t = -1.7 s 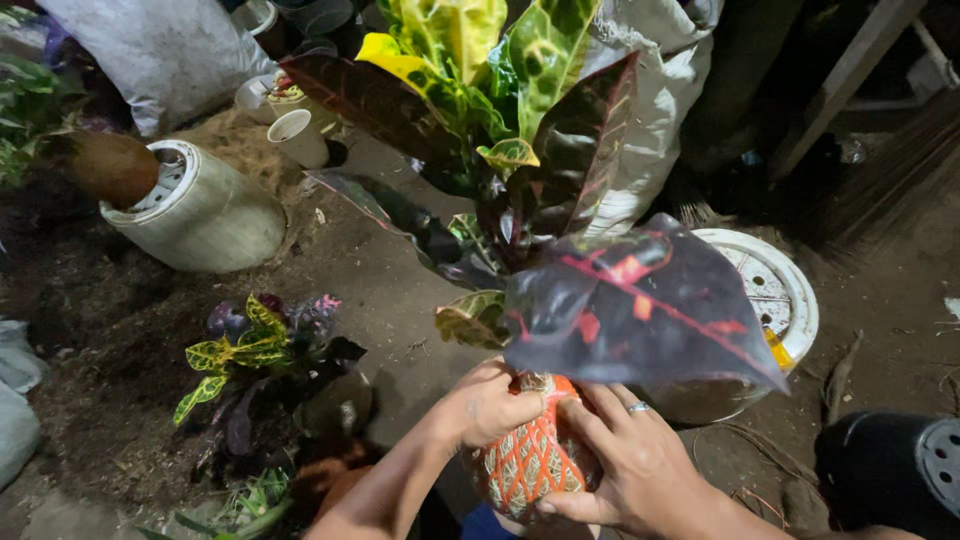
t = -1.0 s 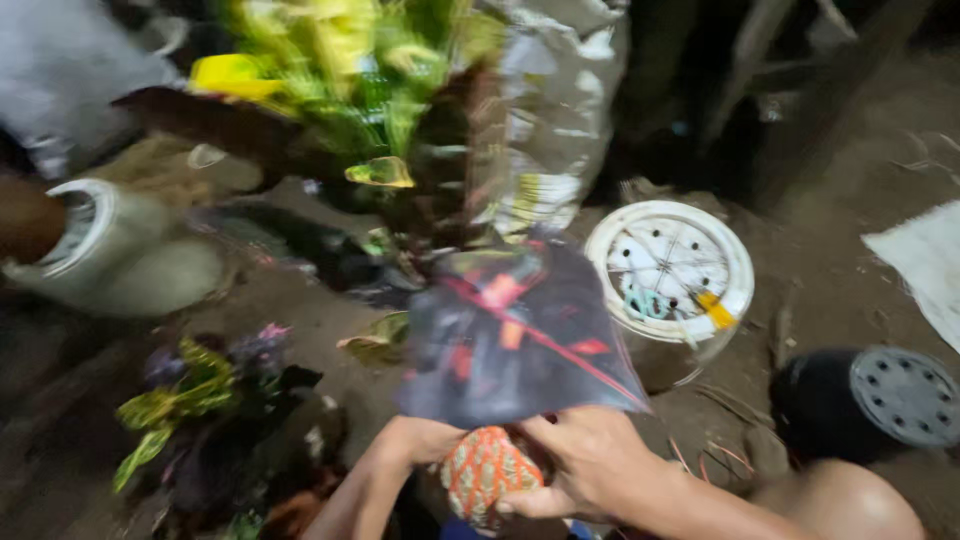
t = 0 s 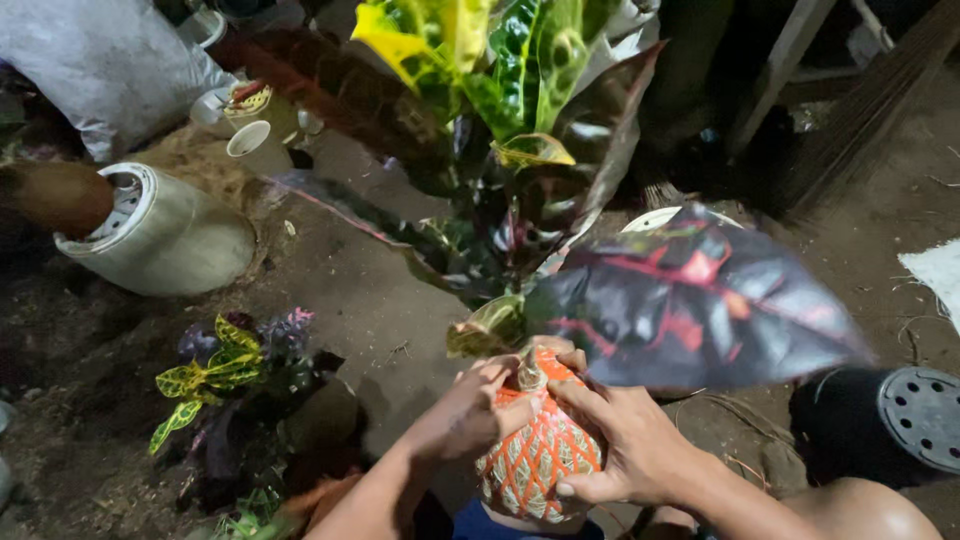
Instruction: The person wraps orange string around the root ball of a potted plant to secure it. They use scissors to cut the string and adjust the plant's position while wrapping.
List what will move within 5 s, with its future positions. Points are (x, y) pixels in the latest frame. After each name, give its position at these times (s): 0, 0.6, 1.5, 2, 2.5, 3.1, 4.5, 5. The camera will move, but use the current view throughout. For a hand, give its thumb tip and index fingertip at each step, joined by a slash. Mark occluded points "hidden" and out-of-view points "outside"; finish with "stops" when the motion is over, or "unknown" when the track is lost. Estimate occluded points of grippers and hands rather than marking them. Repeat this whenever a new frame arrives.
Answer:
croton plant with orange-wrapped root ball: (510, 278) (490, 250) (477, 256) (484, 242) (513, 256) (502, 253) (514, 249) (518, 249)
yellow lighter: (742, 315) (742, 315) hidden hidden hidden (633, 338) (623, 324) (612, 336)
left hand: (531, 402)/(534, 373) (509, 391)/(522, 364) (503, 360)/(505, 356) (523, 358)/(529, 345) (538, 364)/(540, 361) (531, 360)/(544, 347) (536, 363)/(550, 357) (540, 362)/(553, 354)
right hand: (566, 486)/(557, 379) (578, 450)/(584, 361) (725, 310)/(729, 300) (665, 316)/(670, 315) (602, 359)/(587, 345) (622, 351)/(606, 330) (618, 318)/(607, 321) (618, 317)/(604, 346)

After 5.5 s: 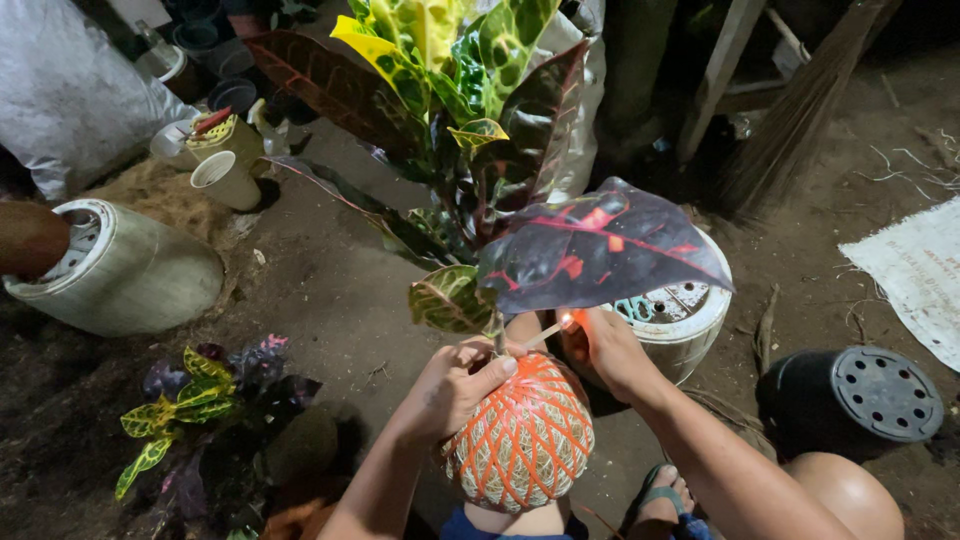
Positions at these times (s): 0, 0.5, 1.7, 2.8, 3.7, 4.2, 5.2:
croton plant with orange-wrapped root ball: (485, 258) (483, 259) (486, 259) (472, 257) (492, 253) (481, 261) (502, 269)
yellow lighter: (574, 330) (574, 328) (574, 331) hidden (686, 325) stops
translucent glue stick: (540, 336) (543, 334) (544, 336) (535, 335) (545, 336) (545, 351) (546, 375)
left hand: (513, 362)/(521, 355) (514, 362)/(521, 357) (515, 364)/(523, 356) (503, 363)/(515, 355) (517, 365)/(522, 359) (505, 361)/(507, 360) (512, 385)/(518, 351)
right hand: (576, 306)/(567, 333) (580, 314)/(570, 340) (585, 319)/(572, 340) (628, 300)/(619, 298) (590, 335)/(580, 322) (597, 323)/(589, 309) (573, 378)/(559, 366)

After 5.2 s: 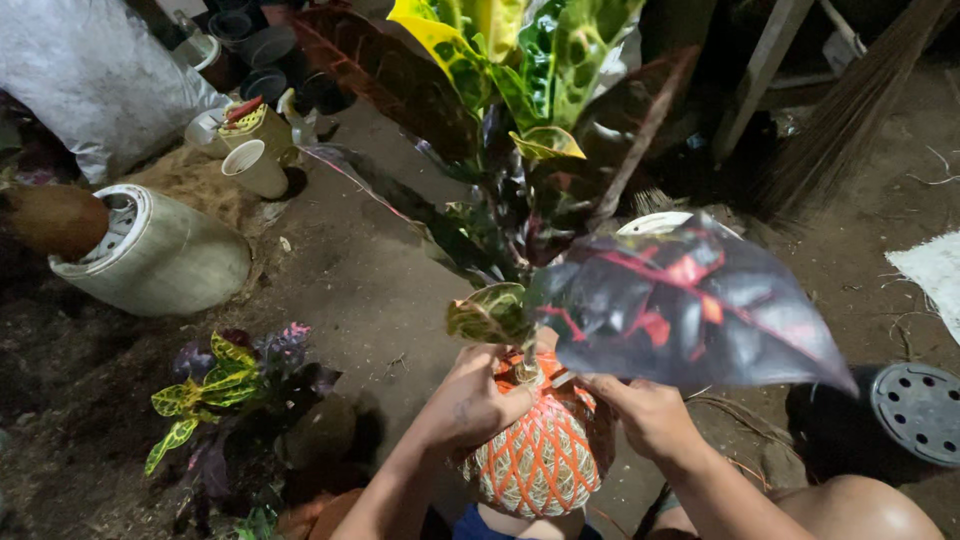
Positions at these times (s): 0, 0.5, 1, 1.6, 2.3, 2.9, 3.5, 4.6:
left hand: (531, 390)/(538, 355) (530, 391)/(532, 356) (532, 388)/(531, 358) (532, 389)/(528, 353) stops

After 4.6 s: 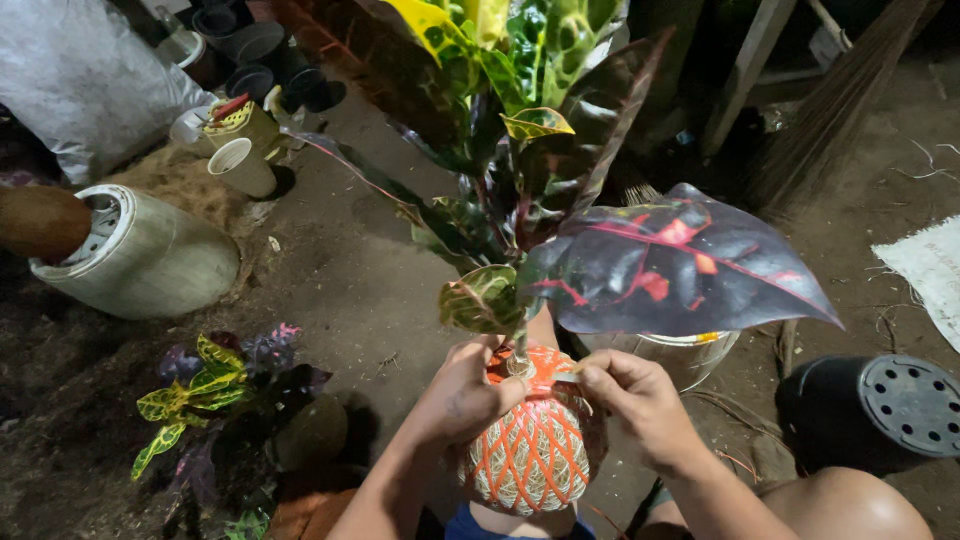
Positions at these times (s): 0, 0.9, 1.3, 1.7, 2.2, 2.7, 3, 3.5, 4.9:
croton plant with orange-wrapped root ball: (514, 255) (451, 268) (469, 265) (456, 278) (461, 262) (500, 233) (505, 222) (527, 226) (525, 241)
scissors with light blue handles: hidden hidden hidden hidden hidden (637, 292) (643, 287) (611, 367) (577, 376)
translucent glue stick: (569, 378) hidden hidden hidden hidden hidden hidden (693, 335) (693, 335)
left hand: (519, 382)/(516, 347) (478, 394)/(490, 356) (492, 392)/(509, 367) (476, 404)/(496, 376) (490, 390)/(507, 355) (511, 371)/(513, 340) (514, 352)/(525, 312) (522, 327)/(518, 324) (507, 327)/(507, 322)
right hand: (591, 369)/(578, 372) (668, 331)/(662, 315) (647, 293)/(645, 283) (639, 310)/(641, 301) (689, 292)/(702, 290) (647, 296)/(651, 294) (640, 299)/(643, 293) (612, 394)/(599, 353) (579, 380)/(571, 386)

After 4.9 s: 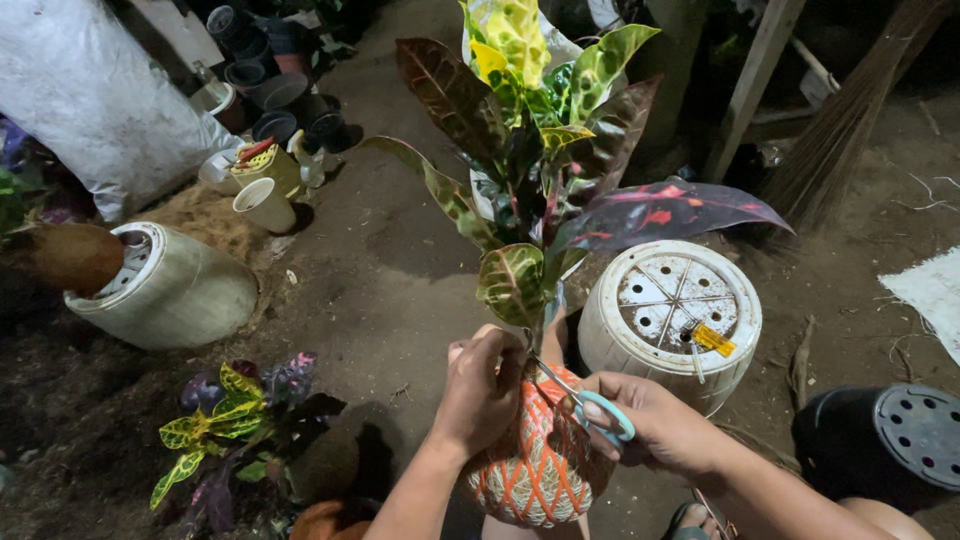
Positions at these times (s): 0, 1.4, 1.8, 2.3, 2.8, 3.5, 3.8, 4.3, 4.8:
croton plant with orange-wrapped root ball: (533, 273) (483, 274) (493, 270) (468, 270) (484, 260) (518, 265) stops
scissors with light blue handles: (585, 402) (575, 417) (599, 398) (633, 377) (667, 389) (606, 399) (593, 422) (604, 402) (602, 380)
left hand: (517, 354)/(517, 350) (508, 363)/(504, 365) (487, 346)/(483, 328) (505, 350)/(503, 354) (504, 302)/(513, 316) (515, 328)/(519, 340) (526, 347)/(518, 346) (518, 334)/(516, 336) (519, 330)/(517, 334)
right hand: (587, 406)/(579, 413) (559, 431)/(584, 387) (585, 403)/(603, 366) (631, 374)/(621, 367) (664, 393)/(664, 377) (591, 412)/(620, 370) (574, 430)/(598, 390) (591, 411)/(625, 369) (632, 403)/(600, 353)

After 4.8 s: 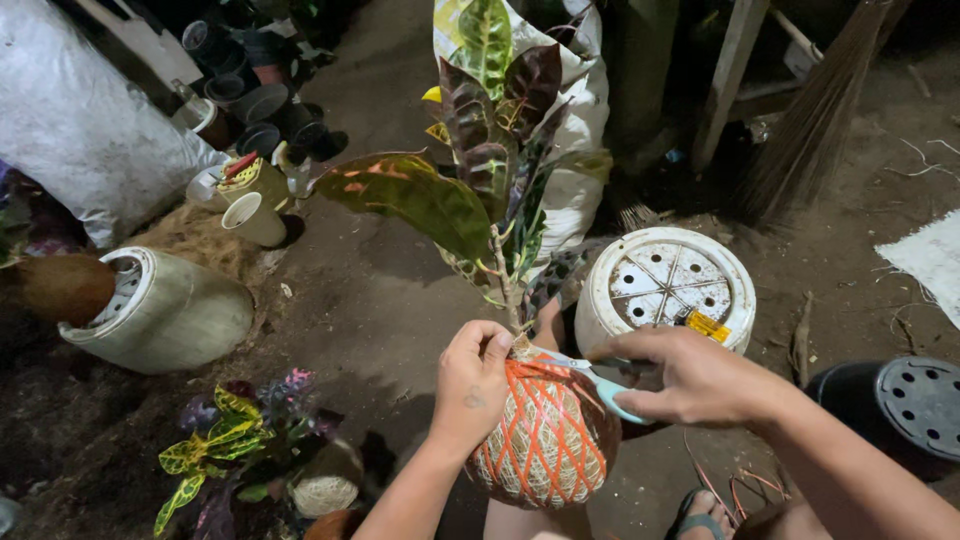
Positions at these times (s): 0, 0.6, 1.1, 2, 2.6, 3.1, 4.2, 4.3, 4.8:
left hand: (504, 333)/(503, 337) (511, 333)/(509, 340) (509, 332)/(507, 338) (514, 337)/(506, 326) (428, 317)/(431, 309) (523, 341)/(504, 345) (502, 333)/(503, 338) (504, 331)/(503, 339) (501, 331)/(501, 315)
right hand: (623, 401)/(589, 350) (608, 393)/(577, 349) (598, 389)/(570, 352) (582, 397)/(592, 349) (584, 395)/(598, 347) (579, 396)/(597, 349) stops

